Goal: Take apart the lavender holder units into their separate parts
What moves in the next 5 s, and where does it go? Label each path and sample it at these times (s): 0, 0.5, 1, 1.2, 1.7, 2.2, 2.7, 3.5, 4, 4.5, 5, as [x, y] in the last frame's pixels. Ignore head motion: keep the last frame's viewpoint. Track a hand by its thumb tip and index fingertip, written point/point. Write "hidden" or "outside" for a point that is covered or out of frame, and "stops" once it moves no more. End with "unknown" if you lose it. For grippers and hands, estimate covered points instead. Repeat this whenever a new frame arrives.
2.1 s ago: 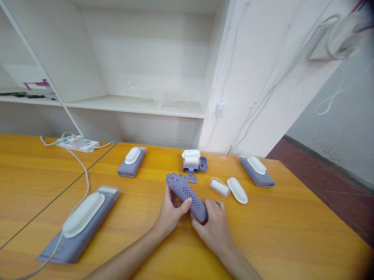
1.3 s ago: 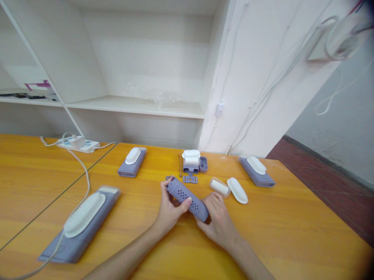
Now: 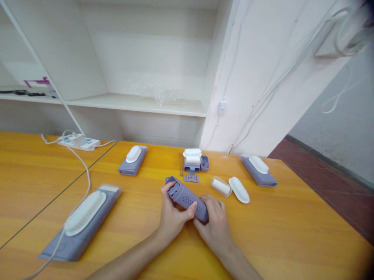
lavender perforated holder body: [185, 198] [186, 195] [187, 198] [186, 197] [182, 190] [174, 181] [176, 189] [178, 201] [174, 197] stops
lavender oval base cap: [203, 214] [204, 214] [204, 216] [203, 216] [205, 215] [197, 207] [208, 201] [212, 195] [206, 199] [204, 204] [205, 204]
metal coil spring: hidden hidden hidden hidden hidden hidden [208, 196] [213, 179] [199, 188] stops
flat lavender slotted plate: hidden hidden hidden hidden hidden hidden hidden [215, 158] [190, 170] [197, 167] [199, 168]
left hand: [193, 203]/[175, 186] [190, 194]/[175, 183] [193, 201]/[176, 187] [192, 199]/[176, 185] [188, 192]/[175, 179] [177, 179]/[165, 174] unknown
right hand: [199, 214]/[199, 202] [202, 214]/[197, 204] [200, 215]/[199, 207] [200, 215]/[200, 209] [199, 218]/[195, 208] [196, 213]/[197, 202] [205, 206]/[209, 196] [208, 200]/[212, 190] [202, 205]/[206, 193] [199, 208]/[203, 194] [198, 208]/[204, 198]

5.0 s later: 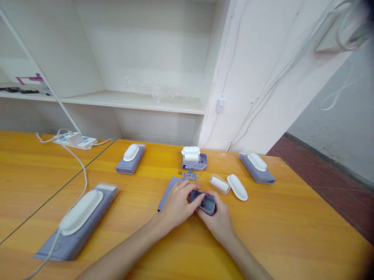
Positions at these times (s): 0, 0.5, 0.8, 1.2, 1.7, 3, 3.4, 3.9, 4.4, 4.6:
lavender perforated holder body: [169, 194] [169, 194] [169, 194] [169, 194] [169, 194] [169, 194] [169, 194] [177, 199] [173, 206] [169, 219]
metal coil spring: [199, 184] [199, 184] [193, 187] [189, 180] [199, 187] [196, 187] [199, 192] [199, 197] stops
flat lavender slotted plate: [198, 166] [198, 165] [186, 167] [183, 158] [216, 182] [211, 188] [214, 190] [220, 194] hidden hidden
left hand: [202, 196]/[201, 193] [203, 197]/[202, 193] [200, 193]/[199, 193] [194, 185]/[194, 184] [195, 195]/[200, 186] [185, 174]/[185, 186] [188, 176]/[188, 186] [186, 184]/[183, 181] [185, 190]/[173, 184] [183, 201]/[169, 194]
right hand: [196, 206]/[202, 195] [195, 207]/[200, 197] [194, 207]/[200, 198] [194, 209]/[200, 192] [216, 196]/[223, 181] [213, 193]/[214, 187] [216, 192]/[214, 185] [216, 194]/[214, 188] [211, 201]/[208, 196] [208, 208]/[204, 203]

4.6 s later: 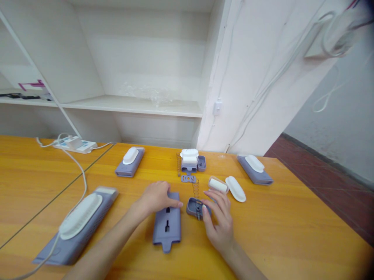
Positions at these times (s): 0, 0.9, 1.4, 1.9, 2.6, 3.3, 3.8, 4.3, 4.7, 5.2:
lavender perforated holder body: [168, 221] [199, 215] [268, 215] [272, 219] [284, 222] stops
white oval lid: [236, 189] [236, 189] [236, 189] [236, 189] [234, 189] [265, 194] [271, 195] [267, 194] [267, 192] [272, 199]
left hand: [181, 204]/[168, 197] [183, 186]/[175, 196] [178, 184]/[173, 189] stops
right hand: [206, 210]/[202, 204] [198, 221]/[202, 187] [257, 203]/[259, 189] [257, 201]/[265, 193] [238, 194]/[238, 192] [275, 199]/[267, 188] [287, 203]/[268, 189] [259, 187]/[269, 193] [258, 190]/[259, 183] [262, 199]/[264, 195]

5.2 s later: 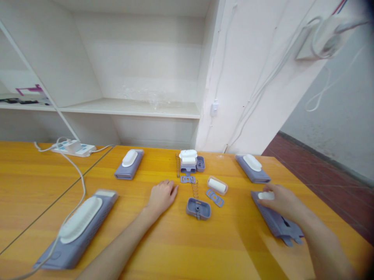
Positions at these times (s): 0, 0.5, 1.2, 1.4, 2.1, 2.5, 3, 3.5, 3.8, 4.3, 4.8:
white roller with clear cover: [217, 185] [217, 185] [226, 178] [229, 179] [229, 186] [231, 187] [232, 190] [232, 191] [231, 192] [230, 191] [228, 199]
right hand: [261, 197]/[263, 194] [228, 185]/[229, 182] [229, 175]/[223, 174] [233, 174]/[227, 174] [226, 183]/[230, 183] [228, 184]/[232, 187] [229, 186]/[235, 183] [232, 186]/[240, 195] [236, 188]/[239, 192] [234, 187]/[237, 191] [234, 202]/[221, 190]

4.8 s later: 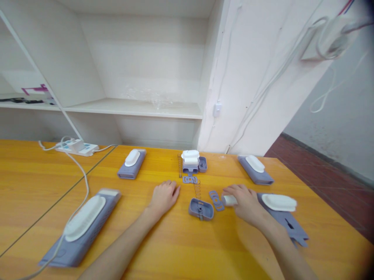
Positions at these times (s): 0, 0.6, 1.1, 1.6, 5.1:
white roller with clear cover: [230, 200] [244, 213] [268, 217] [292, 221] [290, 221]
right hand: [236, 202]/[223, 190] [241, 211]/[240, 201] unknown

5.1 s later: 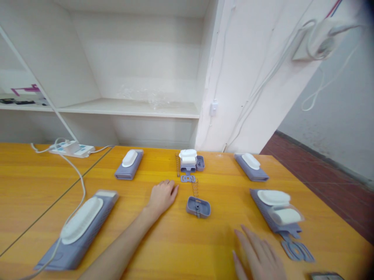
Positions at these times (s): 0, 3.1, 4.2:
metal coil spring: [196, 198] [202, 207] [242, 197]
left hand: [177, 186]/[173, 190] [202, 212]/[200, 194] [199, 210]/[200, 198]

